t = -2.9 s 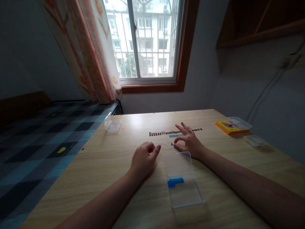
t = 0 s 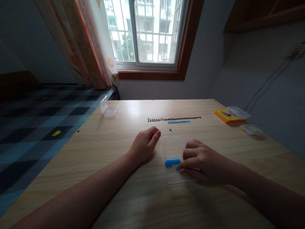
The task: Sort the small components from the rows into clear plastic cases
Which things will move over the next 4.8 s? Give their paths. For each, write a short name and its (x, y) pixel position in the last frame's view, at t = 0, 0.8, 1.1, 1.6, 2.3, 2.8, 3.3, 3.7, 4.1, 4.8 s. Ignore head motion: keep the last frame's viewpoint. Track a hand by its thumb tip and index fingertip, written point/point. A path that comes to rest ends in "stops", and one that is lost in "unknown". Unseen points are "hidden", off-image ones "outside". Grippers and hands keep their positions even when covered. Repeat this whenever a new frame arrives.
small blue component: (170, 130) (170, 130) (170, 130) (170, 130) (170, 130) (170, 130) (171, 130) (188, 126) (191, 151) (180, 168)
left hand: (160, 132)/(159, 140) (163, 138)/(161, 144) (164, 138)/(161, 144) (164, 137)/(161, 145) (159, 132)/(159, 143) (158, 131)/(158, 144) (158, 131)/(158, 143) (158, 131)/(158, 143) (159, 133)/(159, 144) (160, 133)/(160, 145)
right hand: (182, 171)/(186, 174) (181, 172)/(178, 173) (180, 171)/(176, 173) (180, 171)/(177, 173) (191, 142)/(187, 143) (185, 129)/(179, 128) (172, 130)/(170, 131) (189, 126)/(186, 127) (193, 151)/(189, 151) (183, 167)/(182, 172)

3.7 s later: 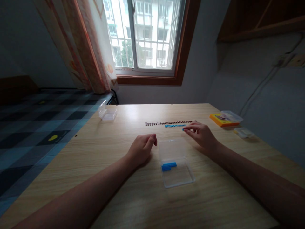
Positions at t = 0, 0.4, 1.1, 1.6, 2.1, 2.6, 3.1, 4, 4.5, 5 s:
small blue component: (183, 130) (185, 154) (176, 171) (173, 168) (171, 167) (171, 167) (171, 167) (170, 167) (171, 167) hidden
left hand: (155, 135)/(155, 147) (156, 136)/(156, 148) (157, 137)/(158, 149) (158, 138)/(157, 149) (161, 142)/(158, 151) (162, 143)/(156, 152) (162, 144)/(155, 153) (162, 144)/(157, 154) (162, 143)/(157, 153) (159, 140)/(158, 150)
right hand: (185, 130)/(183, 130) (188, 154)/(184, 154) (179, 171)/(178, 175) (178, 171)/(176, 175) (177, 170)/(174, 174) (177, 170)/(174, 174) (177, 170)/(174, 175) (176, 174)/(172, 176) (194, 143)/(187, 142) (186, 134)/(181, 129)

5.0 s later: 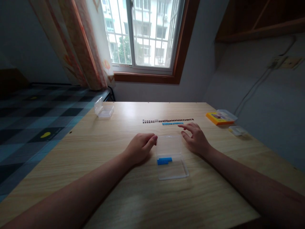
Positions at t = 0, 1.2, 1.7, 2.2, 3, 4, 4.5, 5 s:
small blue component: hidden (163, 126) (164, 128) (165, 129) (170, 130) (183, 139) (171, 166) (173, 166)
right hand: (183, 132)/(178, 127) (167, 128)/(162, 127) (167, 128)/(163, 124) (167, 129)/(165, 127) (173, 130)/(170, 132) (186, 140)/(184, 141) (174, 165)/(175, 170) (177, 165)/(178, 170)

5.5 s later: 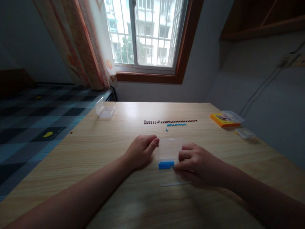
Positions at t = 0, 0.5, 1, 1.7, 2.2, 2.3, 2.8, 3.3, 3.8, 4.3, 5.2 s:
small blue component: (167, 130) (167, 130) (167, 130) (167, 130) (167, 133) (169, 134) (169, 137) (169, 136) (187, 127) (175, 175) (172, 170)
left hand: (158, 140)/(157, 149) (159, 142)/(158, 150) (159, 142)/(158, 151) (153, 135)/(153, 147) stops
right hand: (179, 171)/(181, 176) (178, 169)/(180, 174) (178, 169)/(176, 172) (182, 138)/(176, 132) (173, 138)/(167, 132) (174, 137)/(169, 134) (173, 137)/(172, 136) (172, 138)/(171, 138) (189, 127)/(188, 129) (178, 174)/(179, 179) (179, 173)/(182, 178)

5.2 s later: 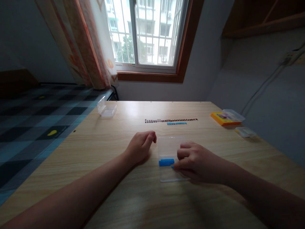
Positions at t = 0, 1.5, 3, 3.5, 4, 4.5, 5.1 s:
small blue component: hidden hidden (185, 127) (189, 136) (194, 136) (182, 164) (178, 168)
right hand: (179, 170)/(182, 175) (188, 128)/(186, 118) (187, 128)/(185, 127) (190, 136)/(189, 137) (195, 136)/(194, 138) (185, 164)/(182, 169) (182, 166)/(178, 171)

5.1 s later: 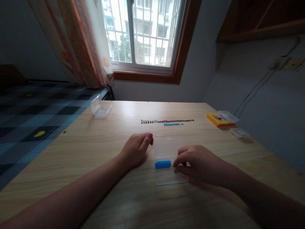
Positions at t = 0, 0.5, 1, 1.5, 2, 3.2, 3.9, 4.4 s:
small blue component: (175, 170) (175, 171) (173, 169) (172, 167) (170, 165) (170, 165) hidden hidden
right hand: (179, 169)/(175, 173) (180, 174)/(185, 180) (180, 170)/(184, 176) (181, 170)/(186, 177) (179, 168)/(178, 175) (179, 168)/(183, 175) (180, 132)/(175, 126) (169, 128)/(164, 123)

